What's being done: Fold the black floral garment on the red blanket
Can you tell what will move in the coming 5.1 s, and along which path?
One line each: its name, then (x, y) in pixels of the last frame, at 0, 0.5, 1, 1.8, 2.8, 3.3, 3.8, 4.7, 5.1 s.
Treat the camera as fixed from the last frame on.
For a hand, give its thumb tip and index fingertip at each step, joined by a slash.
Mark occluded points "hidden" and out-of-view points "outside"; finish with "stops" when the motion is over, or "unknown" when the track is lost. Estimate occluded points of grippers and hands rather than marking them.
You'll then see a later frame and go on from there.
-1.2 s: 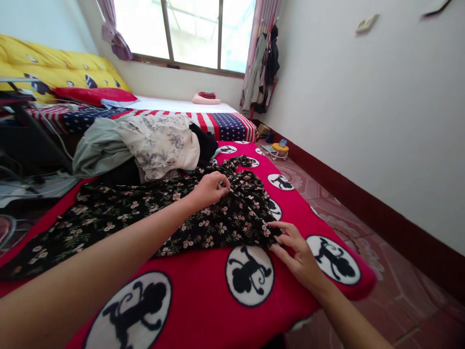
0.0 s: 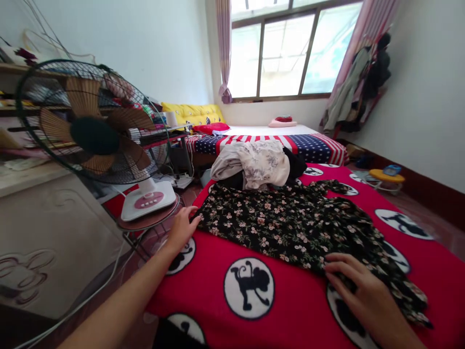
black floral garment: (287, 221) (285, 221) (285, 222) (285, 220) (268, 217) (267, 216) (262, 216) (267, 222) (267, 222)
left hand: (202, 217)/(201, 212) (191, 220)/(193, 221) unknown
right hand: (329, 273)/(327, 271) (304, 270)/(300, 268) (306, 269)/(303, 270) (301, 269)/(298, 271) (353, 271)/(354, 276) (360, 213)/(366, 217) unknown

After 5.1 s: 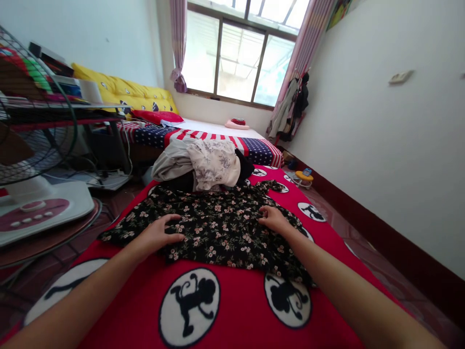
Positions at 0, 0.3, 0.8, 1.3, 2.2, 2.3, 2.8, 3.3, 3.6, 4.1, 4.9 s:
black floral garment: (217, 225) (219, 222) (215, 223) (223, 224) (230, 224) (231, 224) (233, 237) (227, 254) (220, 256) (218, 241) (216, 240)
left hand: (187, 235)/(181, 216) (194, 188)/(188, 176) (181, 171)/(177, 159) unknown
right hand: (260, 221)/(258, 214) (265, 211)/(264, 209) (272, 222)/(272, 222) (264, 259)/(266, 264) (262, 267)/(247, 252) (268, 265)/(251, 251) (295, 287)/(264, 270) (289, 314)/(270, 295) (274, 241)/(269, 239) (273, 192)/(271, 188) (271, 187)/(272, 188)

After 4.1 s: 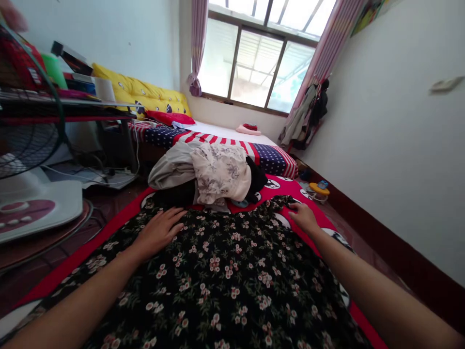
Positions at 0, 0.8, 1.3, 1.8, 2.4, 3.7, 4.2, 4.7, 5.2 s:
black floral garment: (218, 271) (215, 269) (213, 294) (202, 328) (200, 341) (198, 300) (188, 308) (214, 316) (206, 317)
left hand: (183, 224)/(187, 212) (166, 221)/(185, 211) (171, 214)/(179, 212) (149, 224)/(158, 220) (103, 261)/(118, 257) (276, 329)/(291, 334) outside (151, 268)/(160, 239) (138, 272)/(138, 243)
right hand: (289, 212)/(287, 207) (287, 205)/(288, 207) (301, 210)/(302, 212) (350, 217)/(344, 209) (384, 312)/(362, 316) (314, 246)/(307, 241) (278, 253)/(272, 236) (259, 272)/(256, 247) (296, 295)/(290, 274)

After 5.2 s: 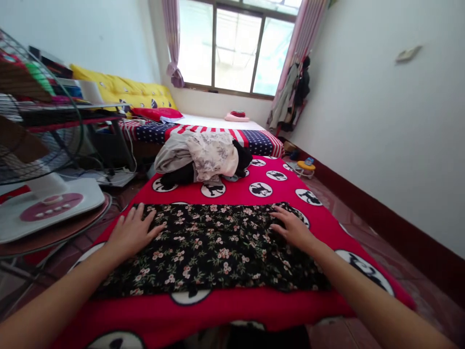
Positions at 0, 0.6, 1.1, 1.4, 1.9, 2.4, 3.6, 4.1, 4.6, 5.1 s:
black floral garment: (214, 245) (191, 235) (202, 238) (211, 246) (209, 244) (218, 247) (215, 245) (215, 248) (216, 247) (213, 247)
left hand: (164, 226)/(158, 211) (233, 251)/(243, 237) (279, 246)/(269, 192) (205, 223)/(201, 209) (169, 230)/(165, 216) (158, 227)/(160, 220) (154, 207)/(144, 212) (147, 200)/(141, 202) (132, 216)/(135, 211) (206, 231)/(208, 213)
right hand: (272, 225)/(269, 216) (327, 267)/(320, 264) (271, 234)/(257, 225) (274, 206)/(267, 199) (265, 227)/(262, 225) (266, 220)/(263, 215) (267, 202)/(268, 204) (266, 203)/(268, 204) (237, 238)/(237, 243) (223, 226)/(226, 210)

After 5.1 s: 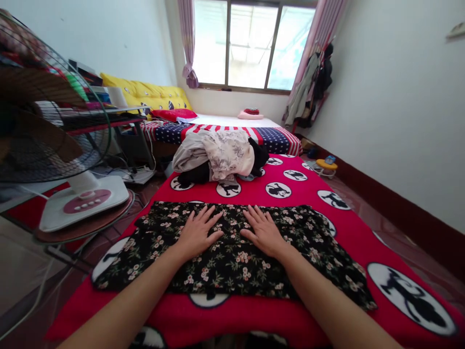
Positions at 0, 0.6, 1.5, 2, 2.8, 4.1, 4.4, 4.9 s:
black floral garment: (229, 248) (230, 249) (236, 248) (243, 251) (296, 257) (290, 260) (284, 260) (276, 244)
left hand: (222, 232)/(223, 214) (223, 233)/(223, 214) (159, 221)/(155, 215) (164, 217)/(160, 217) (316, 203)/(305, 195) (238, 234)/(240, 234) (256, 270)/(239, 230) (240, 226)/(243, 230)
right hand: (240, 227)/(242, 211) (264, 227)/(266, 210) (254, 223)/(253, 215) (119, 289)/(128, 260) (308, 246)/(302, 238) (268, 223)/(264, 212) (256, 223)/(241, 206) (288, 191)/(291, 186)

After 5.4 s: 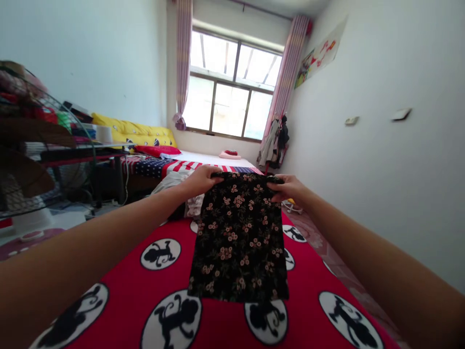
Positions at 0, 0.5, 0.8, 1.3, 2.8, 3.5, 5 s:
black floral garment: (240, 236) (237, 224) (238, 244) (234, 259) (233, 259) (276, 250) (262, 212)
left hand: (225, 179)/(226, 179) (215, 239)/(227, 239) (205, 273)/(221, 271) (198, 309)/(217, 303) (215, 277)/(216, 257) (253, 203)/(253, 201) (233, 267)/(239, 265)
right hand: (265, 185)/(267, 182) (271, 246)/(267, 242) (270, 282)/(268, 271) (273, 291)/(269, 296) (258, 282)/(262, 266) (303, 201)/(298, 197) (277, 253)/(283, 247)

